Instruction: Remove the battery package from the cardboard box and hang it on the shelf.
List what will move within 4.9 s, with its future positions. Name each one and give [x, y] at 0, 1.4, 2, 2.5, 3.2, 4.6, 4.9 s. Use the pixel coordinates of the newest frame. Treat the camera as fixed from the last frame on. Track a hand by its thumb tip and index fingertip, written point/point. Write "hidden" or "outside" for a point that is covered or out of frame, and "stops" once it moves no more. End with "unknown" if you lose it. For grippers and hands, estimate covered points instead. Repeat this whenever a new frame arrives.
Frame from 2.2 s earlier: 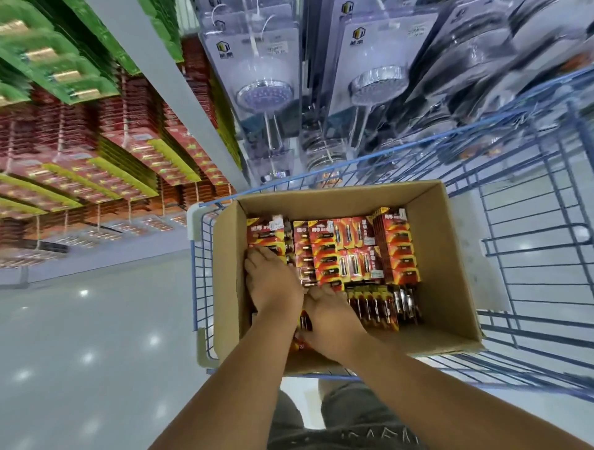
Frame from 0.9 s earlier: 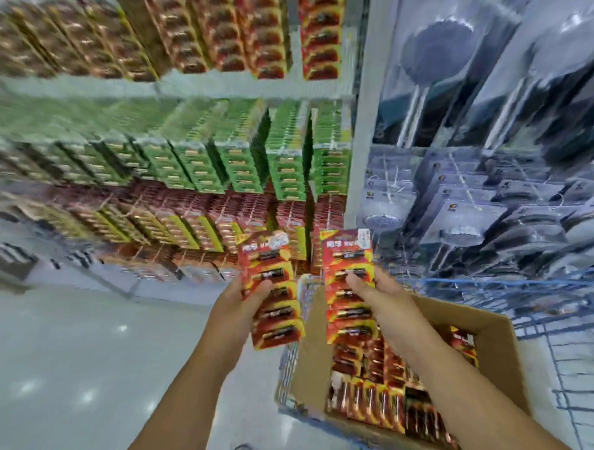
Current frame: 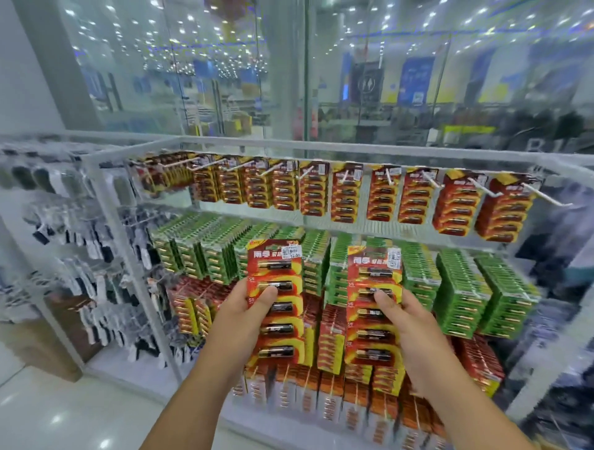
red and yellow battery pack: [276, 302] [299, 215] [309, 195] [312, 189] stops
red and yellow battery pack: [373, 305] [339, 218] [346, 199] stops
left hand: [271, 284]/[277, 277] [295, 196]/[299, 193] [309, 185]/[304, 179] [305, 199]/[293, 194] [451, 319]/[445, 307] outside outside
right hand: [376, 289]/[368, 286] [339, 201]/[336, 201] [347, 192]/[348, 193] [347, 203]/[355, 206] [505, 373]/[521, 382] outside outside

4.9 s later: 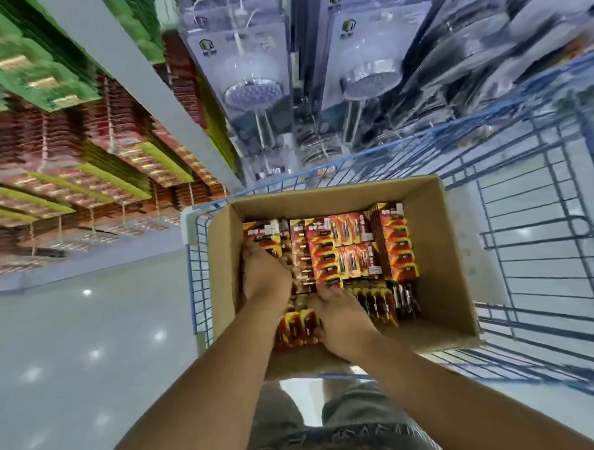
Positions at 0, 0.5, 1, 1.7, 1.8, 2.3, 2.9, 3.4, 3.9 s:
red and yellow battery pack: [265, 249] [279, 251] [284, 253] outside outside hidden hidden hidden hidden
red and yellow battery pack: [306, 327] [354, 296] [357, 250] outside outside hidden hidden hidden hidden
left hand: [281, 255]/[243, 237] [293, 266]/[264, 235] [281, 239]/[267, 225] outside unknown
right hand: [318, 328]/[310, 302] [359, 297]/[358, 283] [348, 262]/[351, 234] outside outside unknown

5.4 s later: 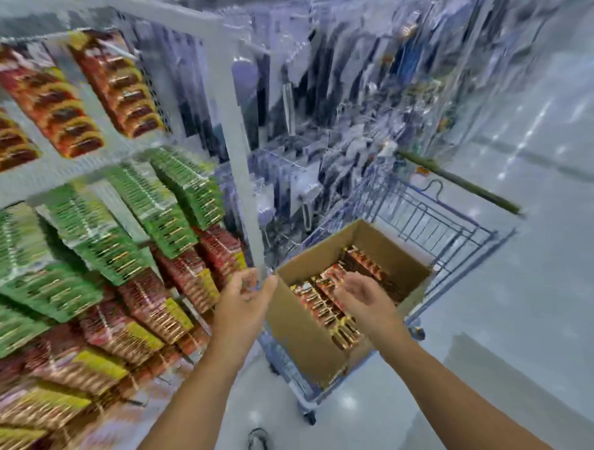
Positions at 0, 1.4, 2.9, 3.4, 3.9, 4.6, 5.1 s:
red and yellow battery pack: hidden [311, 295] outside outside outside outside outside
red and yellow battery pack: hidden [350, 328] [202, 343] outside outside outside outside
left hand: [272, 276]/[262, 273] [325, 302]/[299, 302] outside outside outside outside outside
right hand: [334, 292]/[340, 281] [354, 331]/[338, 316] [191, 327]/[180, 330] outside outside outside outside

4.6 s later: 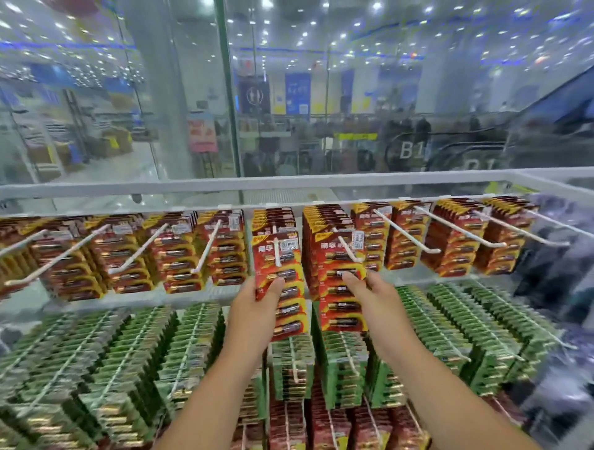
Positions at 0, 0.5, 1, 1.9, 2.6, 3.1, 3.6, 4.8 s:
red and yellow battery pack: [280, 287] [272, 259] [276, 254] stops
red and yellow battery pack: [340, 281] [331, 262] [337, 239] stops
left hand: [283, 267]/[275, 266] [276, 261]/[262, 266] [309, 317]/[296, 305] outside outside outside outside outside
right hand: [346, 268]/[342, 267] [340, 260]/[347, 263] [366, 311]/[373, 304] outside outside outside outside outside

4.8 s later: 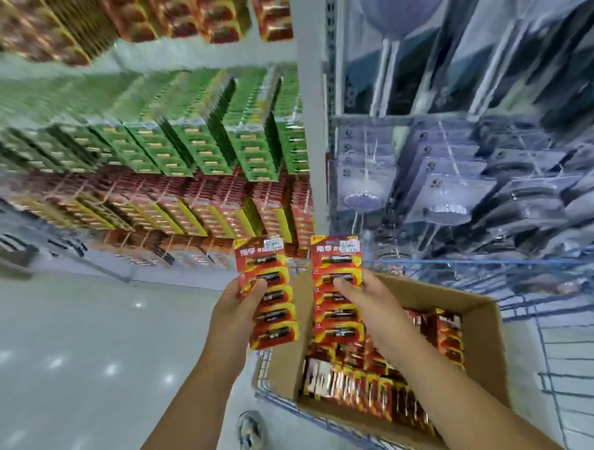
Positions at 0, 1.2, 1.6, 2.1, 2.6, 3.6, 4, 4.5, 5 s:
red and yellow battery pack: [265, 292] outside outside outside outside outside outside stops
red and yellow battery pack: [337, 289] outside outside outside outside [29, 11] stops
left hand: [264, 281]/[273, 277] outside outside outside outside outside outside [82, 155]/[100, 139] [269, 320]/[271, 298]
right hand: [334, 277]/[332, 270] outside outside outside outside outside/[28, 9] [51, 75]/[68, 71] [119, 188]/[138, 180] [289, 384]/[316, 375]

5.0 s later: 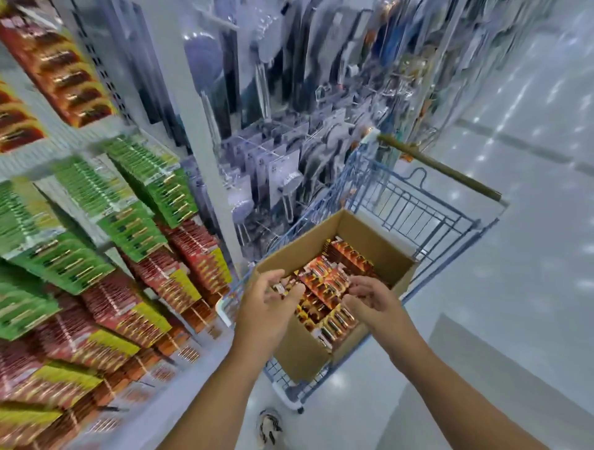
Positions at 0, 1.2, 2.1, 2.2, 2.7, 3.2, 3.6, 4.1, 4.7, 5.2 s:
red and yellow battery pack: hidden [282, 297] [297, 293] [298, 289] [280, 292] outside hidden hidden outside outside
red and yellow battery pack: hidden [336, 317] [346, 280] [343, 276] [306, 255] [138, 354] outside outside outside outside
left hand: [300, 281]/[287, 271] [298, 294]/[278, 301] [304, 295]/[286, 294] [302, 288]/[288, 287] [272, 284]/[260, 287] outside unknown
right hand: [341, 296]/[345, 278] [338, 318]/[324, 309] [343, 274]/[341, 278] [341, 270]/[338, 272] [303, 247]/[294, 250] [126, 346]/[111, 343] outside outside outside outside

